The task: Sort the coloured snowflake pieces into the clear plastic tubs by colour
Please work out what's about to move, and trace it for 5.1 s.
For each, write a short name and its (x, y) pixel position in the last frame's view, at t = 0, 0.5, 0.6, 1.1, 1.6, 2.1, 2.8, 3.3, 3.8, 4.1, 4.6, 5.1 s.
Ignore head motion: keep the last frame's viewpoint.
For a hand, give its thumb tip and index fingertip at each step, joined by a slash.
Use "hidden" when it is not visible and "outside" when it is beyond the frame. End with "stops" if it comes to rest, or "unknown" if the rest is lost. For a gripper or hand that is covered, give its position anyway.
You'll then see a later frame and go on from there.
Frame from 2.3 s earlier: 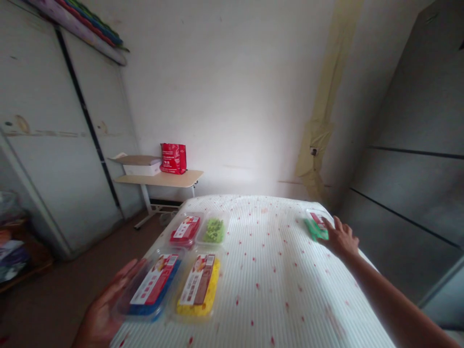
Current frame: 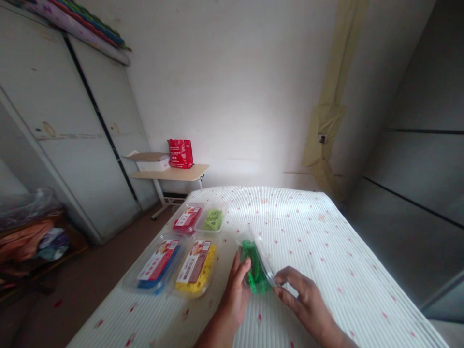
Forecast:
clear tub for green pieces: (256, 264) (255, 265) (255, 264) (254, 265) (255, 270) (255, 269) (250, 264) (245, 260) (241, 257) (244, 255) (250, 253) (303, 222)
clear lid with red label: (264, 259) (261, 258) (260, 257) (257, 256) (263, 258) (273, 258) (284, 250) (283, 251) (284, 248) (277, 260) (270, 259) (270, 259)
bunch of green snowflake pieces: (255, 268) (253, 269) (253, 268) (252, 272) (254, 273) (254, 270) (261, 283) (266, 293) stops
left hand: (248, 260)/(245, 244) (246, 258)/(248, 251) (246, 258)/(249, 251) (242, 255)/(249, 253) (242, 257)/(251, 255) (246, 259)/(245, 247) unknown
right hand: (278, 287)/(277, 288) (274, 289)/(268, 283) (276, 291)/(267, 281) (274, 293)/(268, 285) (282, 291)/(278, 293) (291, 285)/(289, 287) (296, 274)/(296, 279) (291, 276)/(292, 280) (292, 269)/(297, 276) (294, 278)/(284, 264) (287, 295)/(284, 263) (310, 249)/(312, 245)

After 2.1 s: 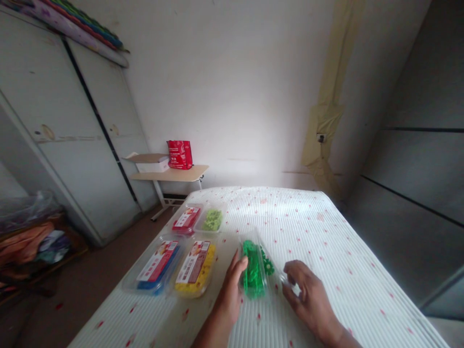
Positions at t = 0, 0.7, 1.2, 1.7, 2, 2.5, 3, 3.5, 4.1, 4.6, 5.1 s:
clear tub for green pieces: (253, 268) (248, 263) (244, 259) (240, 257) (242, 254) (248, 252) (300, 221) (329, 219) (328, 221) stops
clear lid with red label: (271, 257) (283, 249) (282, 250) (283, 247) (276, 259) (269, 258) stops
bunch of green snowflake pieces: (253, 270) (258, 280) (262, 289) stops
right hand: (289, 284)/(287, 285) (295, 273)/(295, 278) (290, 274)/(291, 278) (291, 268)/(296, 274) (293, 276)/(283, 263) (285, 293)/(282, 262) (308, 248)/(311, 244) (339, 238)/(337, 233) (343, 237)/(345, 223) (349, 236)/(344, 229) (289, 276)/(281, 256)

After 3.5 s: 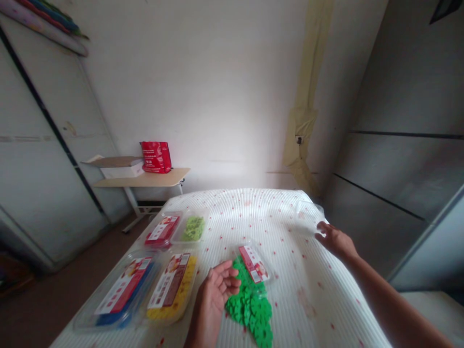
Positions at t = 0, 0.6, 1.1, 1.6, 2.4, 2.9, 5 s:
clear lid with red label: (254, 263) (254, 263) (254, 263) (254, 263) (277, 252) (290, 278) hidden
right hand: (318, 235)/(317, 230) (322, 234)/(323, 220) (327, 233)/(322, 226) (274, 281)/(265, 261) (295, 274)/(295, 262) (329, 315)/(331, 302) (184, 317)/(177, 312)

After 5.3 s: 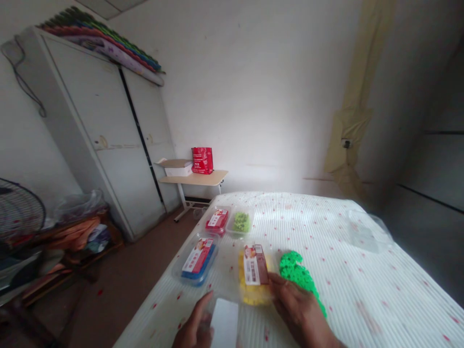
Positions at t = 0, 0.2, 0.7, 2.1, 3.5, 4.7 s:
clear tub for yellow pieces: (256, 273) (273, 263) (279, 270) (283, 269) (284, 266) (287, 268)
clear lid with red label: (223, 320) (233, 311) hidden (235, 312) stops
clear lid with brown label: (255, 265) (274, 256) (282, 262) (290, 266) (289, 259) (321, 251)
bunch of yellow snowflake pieces: (256, 279) (269, 270) (274, 275) (278, 271) (282, 267) (285, 268)
left hand: (209, 321)/(214, 294) (220, 308)/(224, 288) (263, 259)/(285, 259) (280, 261)/(270, 244) (281, 258)/(269, 244) (289, 262)/(272, 240)
right hand: (278, 295)/(268, 285) (300, 296)/(290, 277) (305, 309)/(297, 287) (309, 298)/(304, 299) (298, 284)/(296, 273) (343, 267)/(339, 260)

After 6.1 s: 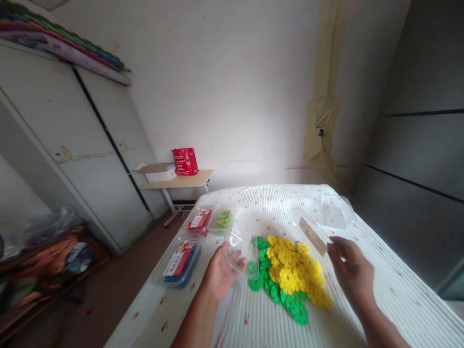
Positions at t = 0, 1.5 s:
clear tub for yellow pieces: (243, 255) (199, 244)
clear lid with brown label: (312, 235) (219, 311)
left hand: (228, 245)/(232, 242) (175, 251)/(196, 235)
right hand: (330, 246)/(330, 242) outside/(237, 326)

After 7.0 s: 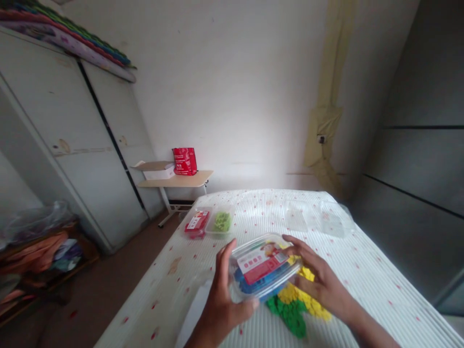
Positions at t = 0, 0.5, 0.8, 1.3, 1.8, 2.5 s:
clear tub of blue pieces: (262, 268) (298, 262) (282, 259) (256, 252) (259, 254) (262, 256)
left hand: (251, 298)/(232, 244) (266, 265)/(250, 235) (260, 246)/(273, 240) (251, 249)/(248, 238) (252, 251)/(248, 241) (255, 252)/(259, 245)
right hand: (291, 276)/(283, 254) (311, 246)/(307, 237) (285, 232)/(285, 228) (276, 274)/(278, 264) (280, 278)/(274, 272) (287, 265)/(283, 274)

